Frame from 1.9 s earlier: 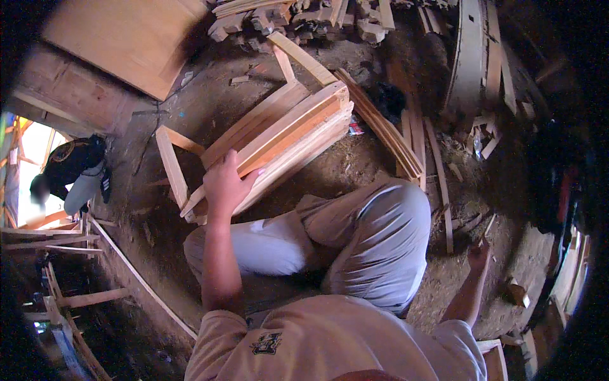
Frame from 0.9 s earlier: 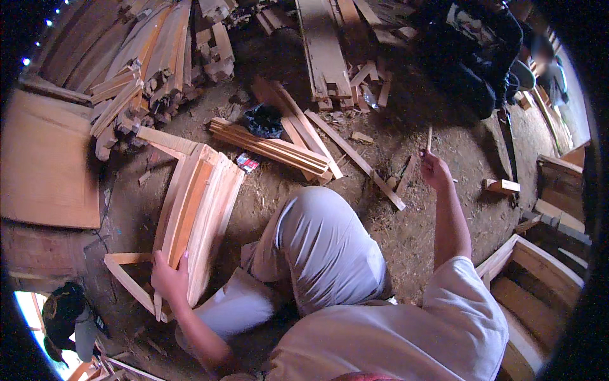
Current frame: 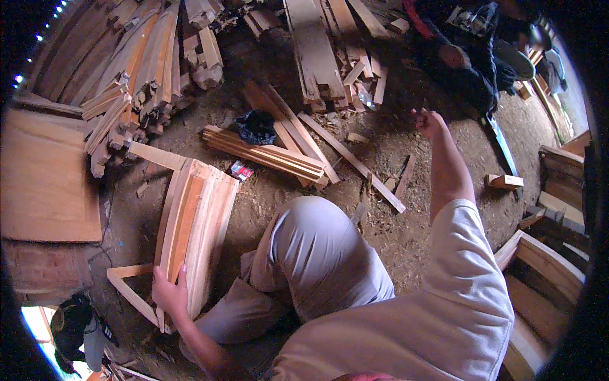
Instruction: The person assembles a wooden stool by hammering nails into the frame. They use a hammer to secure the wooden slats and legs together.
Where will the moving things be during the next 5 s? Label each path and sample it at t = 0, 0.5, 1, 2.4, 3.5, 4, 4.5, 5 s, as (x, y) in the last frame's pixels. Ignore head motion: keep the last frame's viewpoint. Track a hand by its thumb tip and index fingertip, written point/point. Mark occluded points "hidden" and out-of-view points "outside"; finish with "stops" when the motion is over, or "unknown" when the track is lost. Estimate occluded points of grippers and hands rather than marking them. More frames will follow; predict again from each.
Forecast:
wooden stool frame: (186, 229) (187, 227) (186, 228) (185, 232) (170, 253) (175, 263) (177, 256) (176, 254)
green-handled claw hammer: hidden hidden hidden (492, 113) (255, 269) (258, 269) (173, 300) (143, 291)
small wooden-handled hammer: (424, 109) (422, 124) (410, 143) (441, 134) (441, 134) hidden hidden hidden
left hand: (182, 269)/(162, 271) (182, 267)/(161, 269) (181, 265)/(160, 268) (182, 268)/(162, 270) (196, 255)/(167, 257) (198, 256)/(175, 258) (197, 245)/(180, 251) (199, 243)/(187, 249)
right hand: (421, 108)/(420, 109) (415, 127)/(413, 129) (406, 148)/(403, 151) (438, 154)/(455, 155) (271, 294)/(269, 284) (285, 309)/(290, 300) (205, 304)/(194, 293) (191, 305)/(170, 293)

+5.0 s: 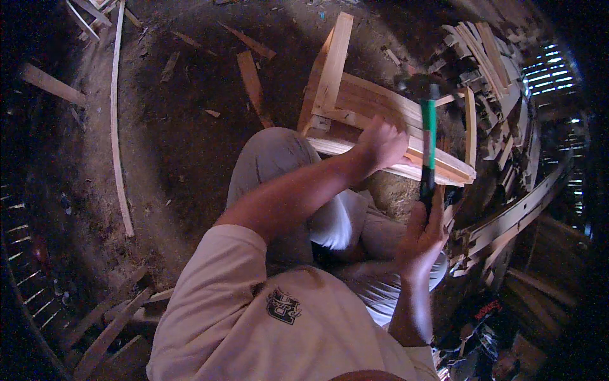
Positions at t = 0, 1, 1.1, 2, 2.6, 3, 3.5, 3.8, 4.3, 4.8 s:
green-handled claw hammer: (429, 138) (455, 127) (397, 135) (438, 178) (335, 237) (337, 222) (346, 176) (348, 177) (331, 239) (407, 148)
left hand: (405, 165)/(392, 144) (398, 155)/(392, 145) (401, 159)/(391, 141) (409, 162)/(397, 138) (356, 23)/(345, 16) (355, 22)/(347, 22) (348, 23)/(346, 22) (346, 23)/(346, 22) (347, 25)/(347, 24) (352, 25)/(349, 23)
right hand: (416, 204)/(432, 182) (437, 197)/(448, 178) (421, 197)/(429, 175) (431, 233)/(429, 227) (377, 243)/(376, 220) (383, 222)/(378, 203) (383, 201)/(381, 182) (384, 214)/(376, 197) (386, 215)/(383, 195) (413, 210)/(416, 195)

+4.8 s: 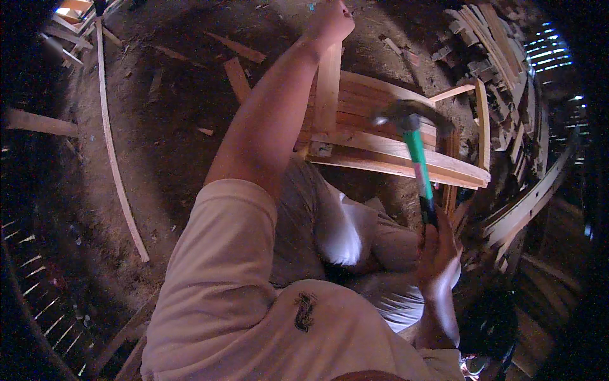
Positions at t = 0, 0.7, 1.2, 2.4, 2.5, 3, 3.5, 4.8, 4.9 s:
wooden stool frame: (385, 131) (387, 132) (393, 135) (401, 135) (401, 136) (400, 136) (405, 139) (395, 135) (392, 134)
green-handled claw hammer: (418, 160) (449, 156) (448, 191) (457, 204) (452, 204) (447, 207) (410, 133) (430, 149) (426, 146)
left hand: (345, 17)/(341, 14) (344, 17)/(339, 10) (339, 162)/(347, 119) (356, 149)/(370, 136) (354, 147)/(371, 135) (356, 145)/(369, 121) (346, 148)/(359, 128) (396, 160)/(396, 143) (396, 158)/(396, 144)
right hand: (425, 231)/(428, 212) (449, 226)/(451, 209) (446, 243)/(443, 236) (445, 254)/(445, 244) (441, 254)/(441, 245) (425, 245)/(428, 241) (428, 171)/(445, 151) (436, 184)/(447, 169) (431, 197)/(439, 186)

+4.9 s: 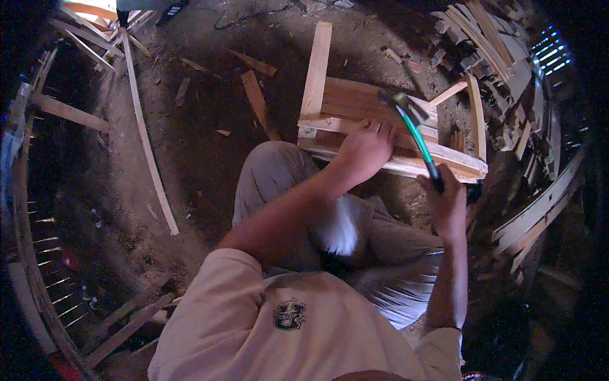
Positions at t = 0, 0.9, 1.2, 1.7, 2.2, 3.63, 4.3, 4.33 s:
green-handled claw hammer: (415, 135) (375, 146) (373, 144) (449, 123) (371, 140) (492, 125) (473, 131) (385, 138)
right hand: (422, 184)/(431, 175) (397, 206)/(403, 186) (402, 199)/(407, 180) (421, 199)/(424, 183) (395, 208)/(403, 185) (404, 197)/(415, 188) (431, 192)/(427, 185) (416, 194)/(417, 186)

